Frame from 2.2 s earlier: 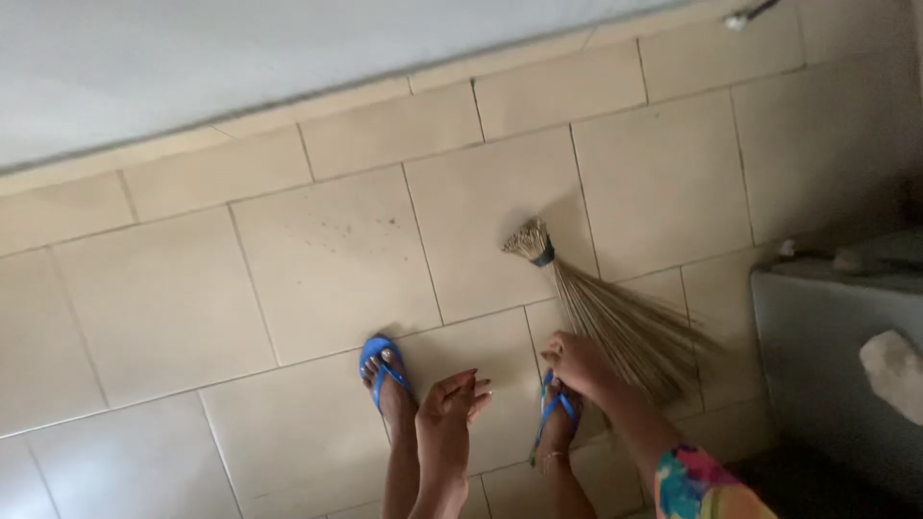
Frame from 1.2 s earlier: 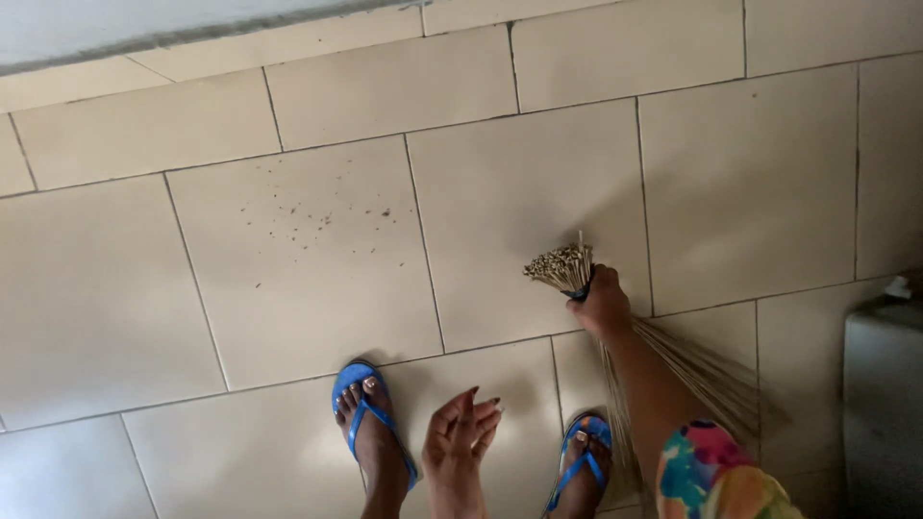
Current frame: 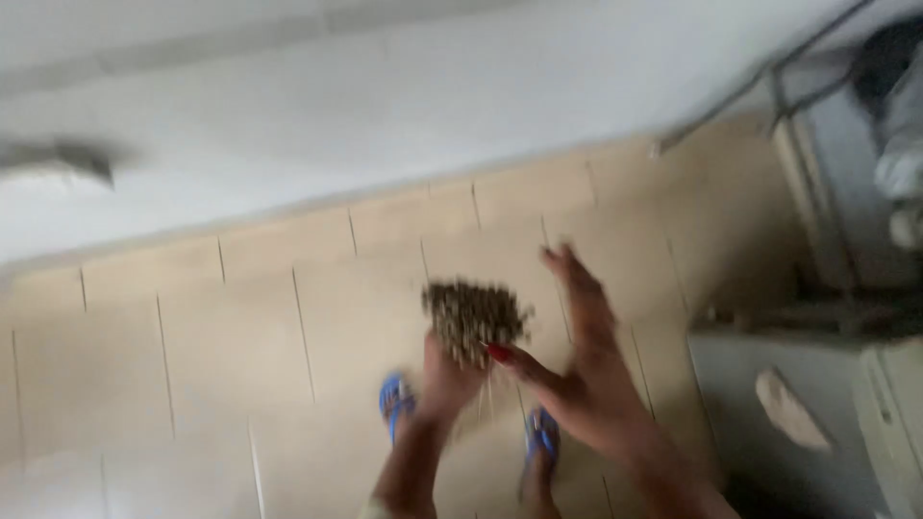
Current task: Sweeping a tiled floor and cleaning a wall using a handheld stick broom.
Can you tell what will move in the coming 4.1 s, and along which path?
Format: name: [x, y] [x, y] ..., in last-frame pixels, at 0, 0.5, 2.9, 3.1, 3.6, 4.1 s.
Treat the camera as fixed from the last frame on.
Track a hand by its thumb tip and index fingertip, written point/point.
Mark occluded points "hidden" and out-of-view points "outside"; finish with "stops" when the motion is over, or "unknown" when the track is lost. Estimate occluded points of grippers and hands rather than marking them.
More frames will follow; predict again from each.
stick broom with black binding: [470, 329] [364, 386] [593, 230] [634, 195] [522, 234] [557, 218]
left hand: [496, 312]/[496, 280] [503, 350]/[493, 282] [528, 325]/[520, 323] [525, 305]/[516, 304] [520, 290]/[515, 288] [514, 279]/[510, 279]
right hand: [490, 337]/[541, 239] [379, 387]/[455, 239] [574, 277]/[581, 277] [609, 234]/[610, 241] [538, 282]/[541, 269] [551, 261]/[559, 254]

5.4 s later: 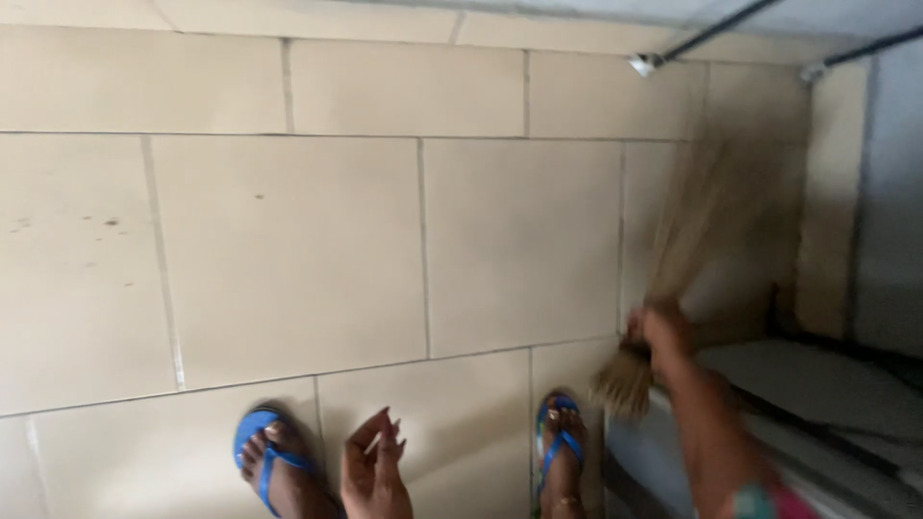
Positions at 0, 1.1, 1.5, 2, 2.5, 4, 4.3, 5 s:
stick broom with black binding: [678, 267] [631, 222] [622, 249] [602, 267] [486, 257] [596, 231] [528, 232] [473, 247]
left hand: [383, 429]/[379, 421] [394, 418]/[389, 412] [391, 421]/[388, 408] [384, 418]/[387, 404] [382, 422]/[386, 406] [396, 404]/[395, 396] stops
right hand: [625, 314]/[626, 317] [617, 281]/[616, 283] [575, 308]/[574, 304] [562, 340]/[565, 337] [484, 341]/[491, 311] [531, 280]/[538, 280] [504, 293]/[512, 283] [459, 310]/[472, 299]

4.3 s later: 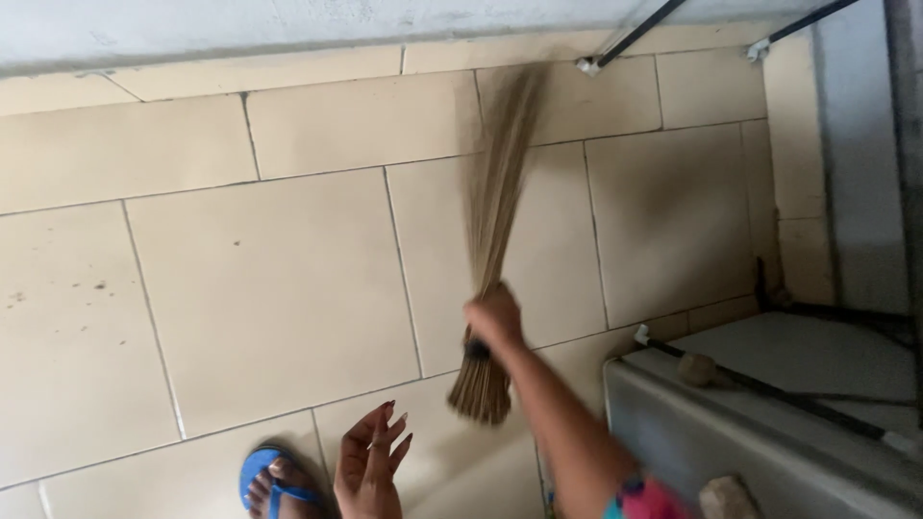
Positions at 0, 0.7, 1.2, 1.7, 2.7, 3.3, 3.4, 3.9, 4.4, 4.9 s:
stick broom with black binding: [490, 248] [442, 268] [527, 253] [457, 296] [452, 265] [450, 281] [394, 289] [505, 287] [566, 310] [664, 307]
left hand: [380, 424]/[381, 416] [373, 426]/[377, 416] [370, 425]/[376, 416] [368, 425]/[376, 415] [337, 437]/[354, 425] [340, 432]/[352, 421] [346, 432]/[355, 422] unknown
right hand: [474, 308]/[482, 297] [435, 329]/[447, 316] [502, 319]/[511, 307] [455, 384]/[467, 352] [432, 334]/[442, 324] [426, 371]/[434, 345] [403, 365]/[408, 329] [452, 353]/[447, 345] [506, 375]/[504, 387] [608, 313]/[609, 319]

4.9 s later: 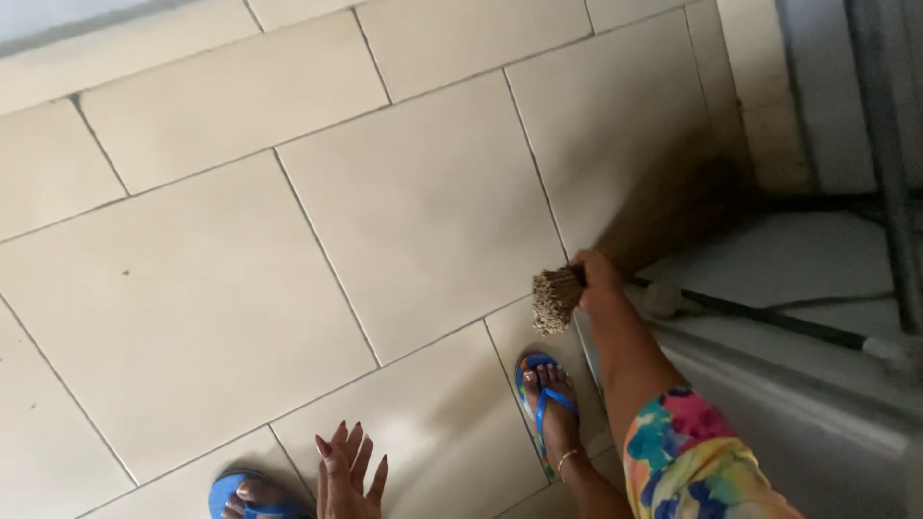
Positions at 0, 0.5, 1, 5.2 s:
stick broom with black binding: [637, 238] [601, 274] [581, 289] [522, 253]
left hand: [317, 440]/[344, 430] [299, 433]/[332, 417] [304, 409]/[337, 398] [452, 498]/[441, 476]
right hand: [578, 257]/[580, 263] [536, 302]/[540, 306] [518, 335]/[524, 337] [530, 342]/[540, 324]

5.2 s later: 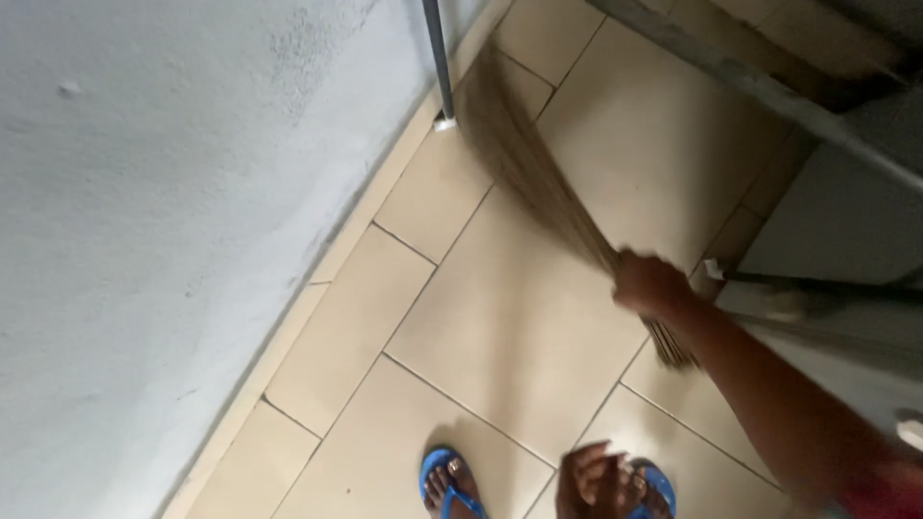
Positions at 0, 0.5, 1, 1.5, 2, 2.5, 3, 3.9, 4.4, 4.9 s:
stick broom with black binding: [570, 216] [583, 186] [592, 252] [555, 326] [636, 281] [712, 278] [610, 298] [595, 224] [672, 144] [579, 281]
left hand: [616, 461]/[601, 445] [598, 441]/[593, 429] [594, 439]/[591, 426] [567, 437]/[568, 425] [530, 434]/[514, 423] [524, 430]/[550, 417] [511, 433]/[531, 412] [498, 457]/[529, 435] unknown
right hand: [624, 291]/[628, 268] [626, 261]/[635, 246] [616, 339]/[625, 314] [589, 402]/[600, 383] [593, 380]/[589, 378] [646, 338]/[643, 342] [582, 381]/[594, 369] [589, 309]/[599, 294] [652, 209]/[659, 207] [607, 377]/[613, 361]

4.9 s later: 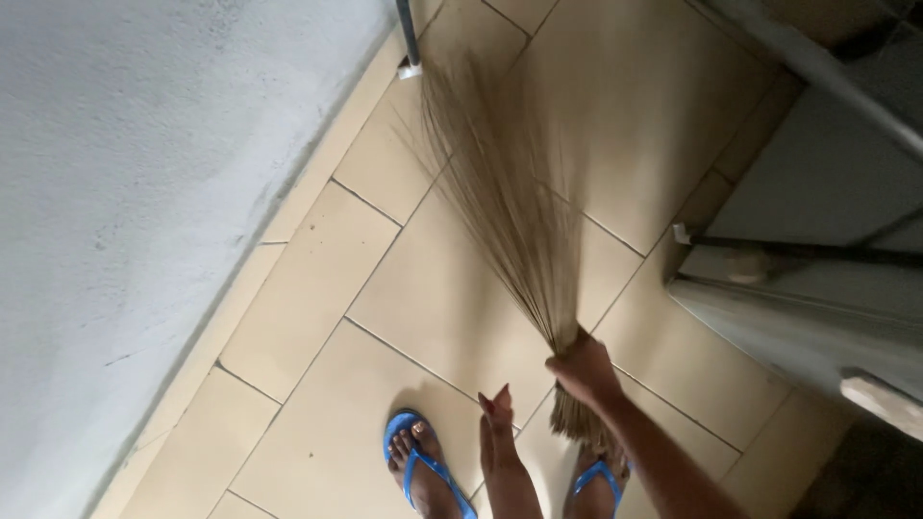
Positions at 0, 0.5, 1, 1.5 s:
stick broom with black binding: [537, 267] [629, 256] [591, 274] [601, 260]
left hand: [466, 494]/[481, 474] [450, 384]/[526, 353] [445, 400]/[492, 370] [587, 439]/[554, 383]
right hand: [559, 365]/[566, 349] [546, 320]/[536, 321] [513, 355]/[512, 344] [564, 313]/[557, 301]

